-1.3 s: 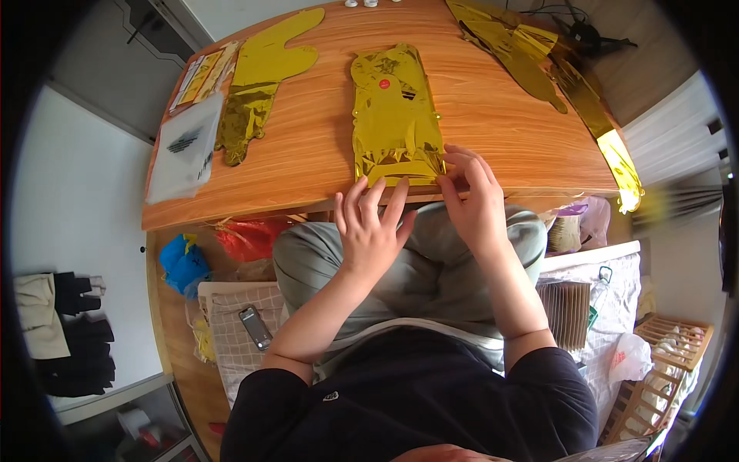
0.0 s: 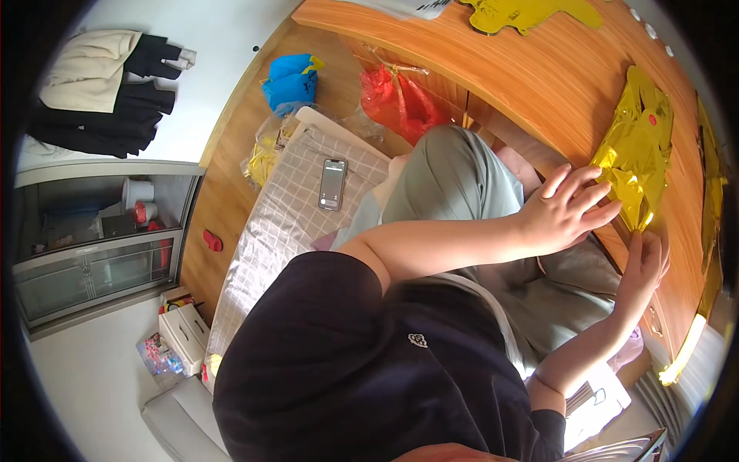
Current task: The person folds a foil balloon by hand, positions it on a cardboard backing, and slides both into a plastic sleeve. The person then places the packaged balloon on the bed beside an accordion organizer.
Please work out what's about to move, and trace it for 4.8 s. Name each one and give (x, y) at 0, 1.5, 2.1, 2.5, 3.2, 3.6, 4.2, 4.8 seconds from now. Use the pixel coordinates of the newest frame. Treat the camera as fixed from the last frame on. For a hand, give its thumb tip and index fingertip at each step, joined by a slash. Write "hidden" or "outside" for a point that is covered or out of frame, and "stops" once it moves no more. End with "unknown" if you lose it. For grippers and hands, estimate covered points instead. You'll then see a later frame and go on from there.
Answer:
gold foil balloon with red sticker: (637, 150) (674, 178) (675, 185) (673, 184) (663, 192) stops
left hand: (587, 228)/(614, 205) (617, 202)/(629, 211) (612, 219)/(645, 222) (620, 184)/(667, 167) (615, 175)/(651, 180) (624, 176)/(644, 179) (635, 179)/(650, 180) (633, 179)/(651, 183)
right hand: (641, 235)/(641, 238) (653, 262)/(661, 259) (648, 272)/(663, 270) (667, 244)/(690, 213) (661, 240)/(673, 216) (658, 237)/(670, 216) (653, 231)/(663, 210) (653, 230)/(664, 208)

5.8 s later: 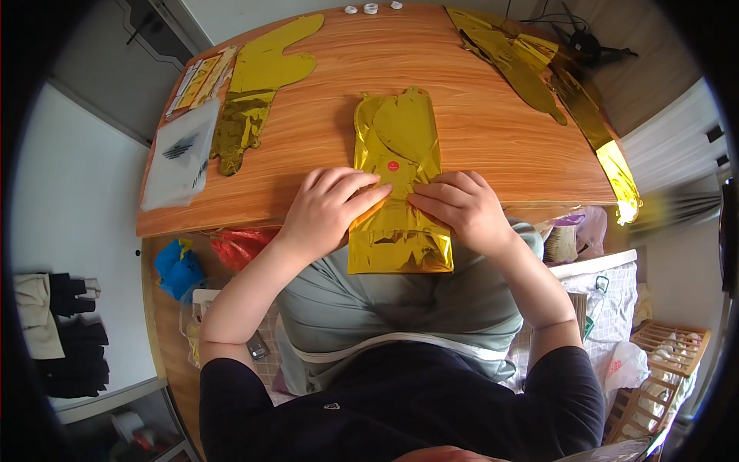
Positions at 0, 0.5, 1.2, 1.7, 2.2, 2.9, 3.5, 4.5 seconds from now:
gold foil balloon with red sticker: (398, 182) (399, 146) (395, 147) (392, 147) (392, 144) (391, 137) (387, 142) (358, 161)
left hand: (365, 210)/(385, 187) (372, 194)/(367, 179) (356, 184)/(340, 152) (355, 185)/(342, 157) (401, 228)/(396, 184) (405, 215)/(400, 178) (399, 215)/(400, 183) (322, 251)/(322, 226)
right hand: (428, 213)/(414, 196) (430, 185)/(437, 160) (424, 172)/(455, 111) (422, 166)/(450, 111) (422, 164)/(446, 114) (435, 173)/(454, 138) (442, 171)/(457, 144) (363, 172)/(367, 131)

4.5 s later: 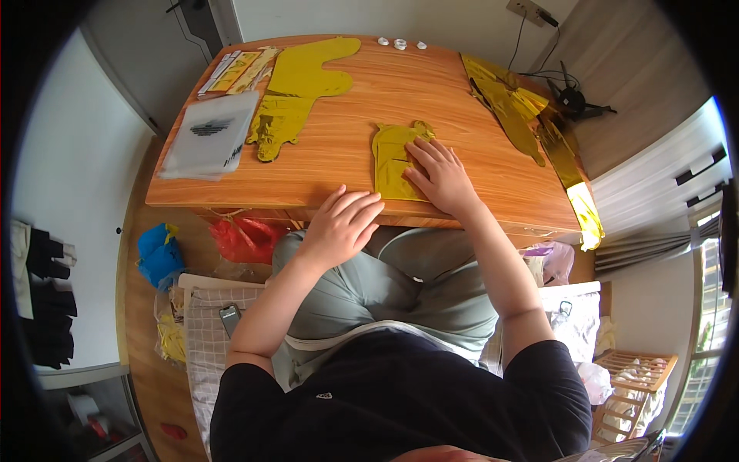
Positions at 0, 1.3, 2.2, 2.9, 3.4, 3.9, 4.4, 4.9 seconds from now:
gold foil balloon with red sticker: (404, 163) (439, 139) (440, 141) (439, 143) (441, 139) (434, 142) (437, 144) (439, 146)
left hand: (374, 222)/(381, 202) (432, 164)/(422, 117) (454, 163)/(451, 126) (455, 167)/(451, 128) unknown
right hand: (408, 171)/(413, 143) (452, 161)/(461, 135) (481, 181)/(478, 167) (479, 187)/(477, 177) (466, 176)/(468, 172) (472, 177)/(471, 167) (476, 192)/(473, 174) (559, 222)/(539, 222)

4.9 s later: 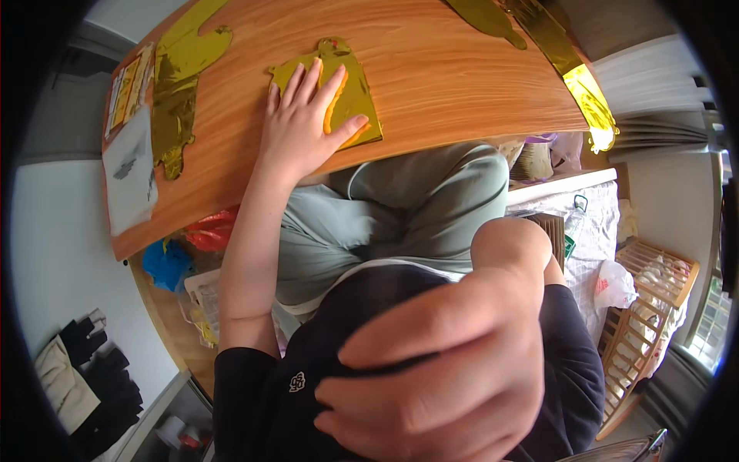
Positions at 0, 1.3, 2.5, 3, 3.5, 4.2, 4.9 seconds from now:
gold foil balloon with red sticker: (330, 99) (294, 149) (313, 112) (312, 113) (295, 165) (315, 248) hidden
left hand: (363, 123)/(341, 68) (263, 449)/(234, 456) (343, 133)/(321, 81) (341, 138)/(318, 84) (330, 198)/(294, 137) (306, 261)/(276, 216) unknown
right hand: (408, 449)/(364, 438) (323, 178)/(306, 135) (374, 160)/(362, 142) (364, 172)/(362, 142) (344, 225)/(338, 194) (356, 273)/(355, 244) (367, 273)/(361, 244)

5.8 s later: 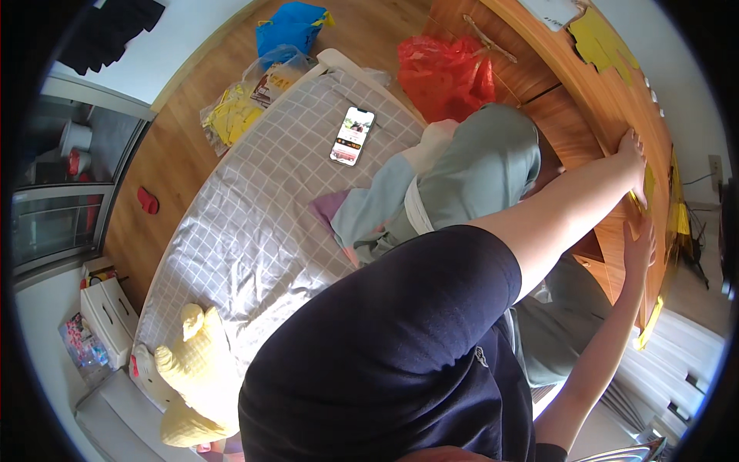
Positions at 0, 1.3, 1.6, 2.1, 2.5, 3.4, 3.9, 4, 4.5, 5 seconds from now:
gold foil balloon with red sticker: (642, 188) (688, 156) (690, 168) (686, 174) (688, 184) (680, 169) (674, 163) stops
left hand: (641, 209)/(644, 149) (689, 169)/(686, 139) (688, 177)/(689, 150) (683, 175)/(686, 146) (696, 157)/(688, 129) (684, 163)/(690, 158) (676, 161)/(681, 149) (675, 160)/(680, 149) stops
right hand: (626, 220)/(648, 209) (668, 198)/(677, 189) (669, 204)/(675, 195) (675, 197)/(688, 194) (683, 207)/(691, 198) (690, 179)/(692, 176) (684, 165)/(689, 162) (683, 163)/(689, 160) (679, 168)/(680, 158) (678, 166)/(681, 158)

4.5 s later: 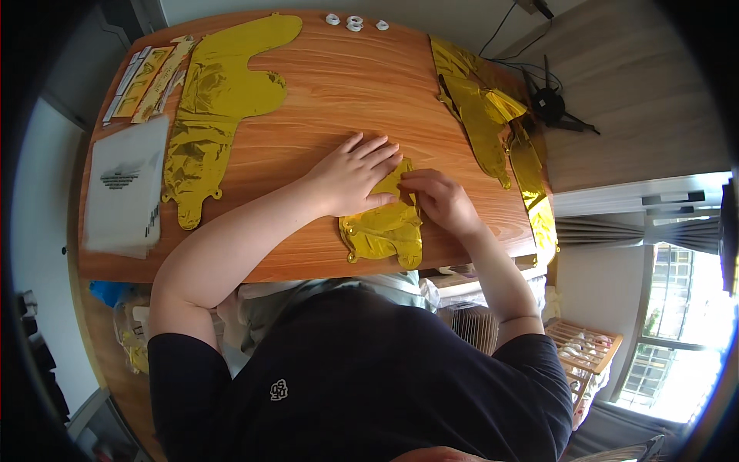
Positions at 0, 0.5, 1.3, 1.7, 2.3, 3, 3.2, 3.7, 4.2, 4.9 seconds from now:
gold foil balloon with red sticker: (383, 215) (387, 216) (383, 211) (390, 210) (395, 208) (410, 219) stops
left hand: (393, 202)/(395, 154) (394, 201)/(395, 153) (394, 199)/(395, 151) (398, 200)/(400, 151) (401, 198)/(407, 149) (423, 182)/(439, 160) (421, 182)/(438, 159) (418, 193)/(435, 159) (415, 202)/(440, 162) (409, 222)/(424, 178)
right hand: (417, 192)/(408, 180) (415, 185)/(410, 174) (420, 188)/(409, 175) (423, 197)/(414, 185) (428, 195)/(422, 186) (443, 204)/(440, 196) (444, 203)/(438, 195) (449, 216)/(440, 205) (448, 219)/(442, 207) (445, 225)/(436, 211)

